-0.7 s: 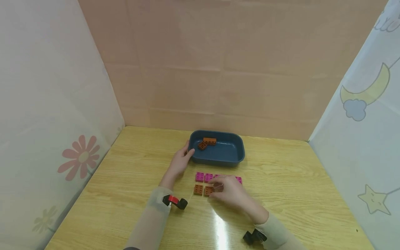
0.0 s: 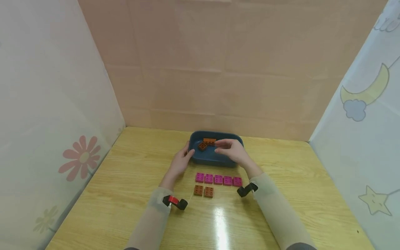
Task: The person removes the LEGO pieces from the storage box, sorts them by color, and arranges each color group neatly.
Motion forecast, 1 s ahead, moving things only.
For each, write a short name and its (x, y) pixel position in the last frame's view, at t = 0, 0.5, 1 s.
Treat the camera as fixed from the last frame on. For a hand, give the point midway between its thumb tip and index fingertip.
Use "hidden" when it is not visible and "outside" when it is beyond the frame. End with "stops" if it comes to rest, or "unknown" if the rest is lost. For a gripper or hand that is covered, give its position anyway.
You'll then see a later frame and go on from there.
right hand: (218, 149) (205, 148) (205, 148)

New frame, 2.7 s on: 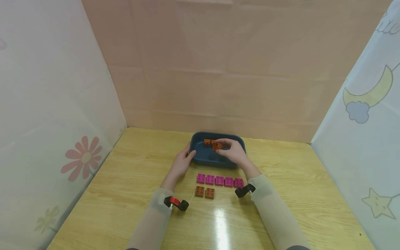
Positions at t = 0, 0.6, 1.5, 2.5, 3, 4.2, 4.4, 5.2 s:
orange LEGO brick: (217, 147) (223, 147) (228, 164) (223, 189) (221, 193) stops
right hand: (218, 147) (224, 149) (230, 166) (225, 193) (223, 198) (223, 197) (225, 193) (223, 149)

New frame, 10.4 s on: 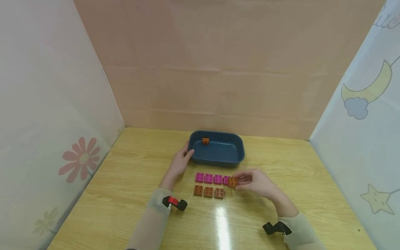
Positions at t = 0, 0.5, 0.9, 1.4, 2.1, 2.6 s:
orange LEGO brick: (233, 182) (232, 190) (230, 194) stops
right hand: (238, 185) (236, 195) (236, 199) (235, 199) (219, 149) (210, 141)

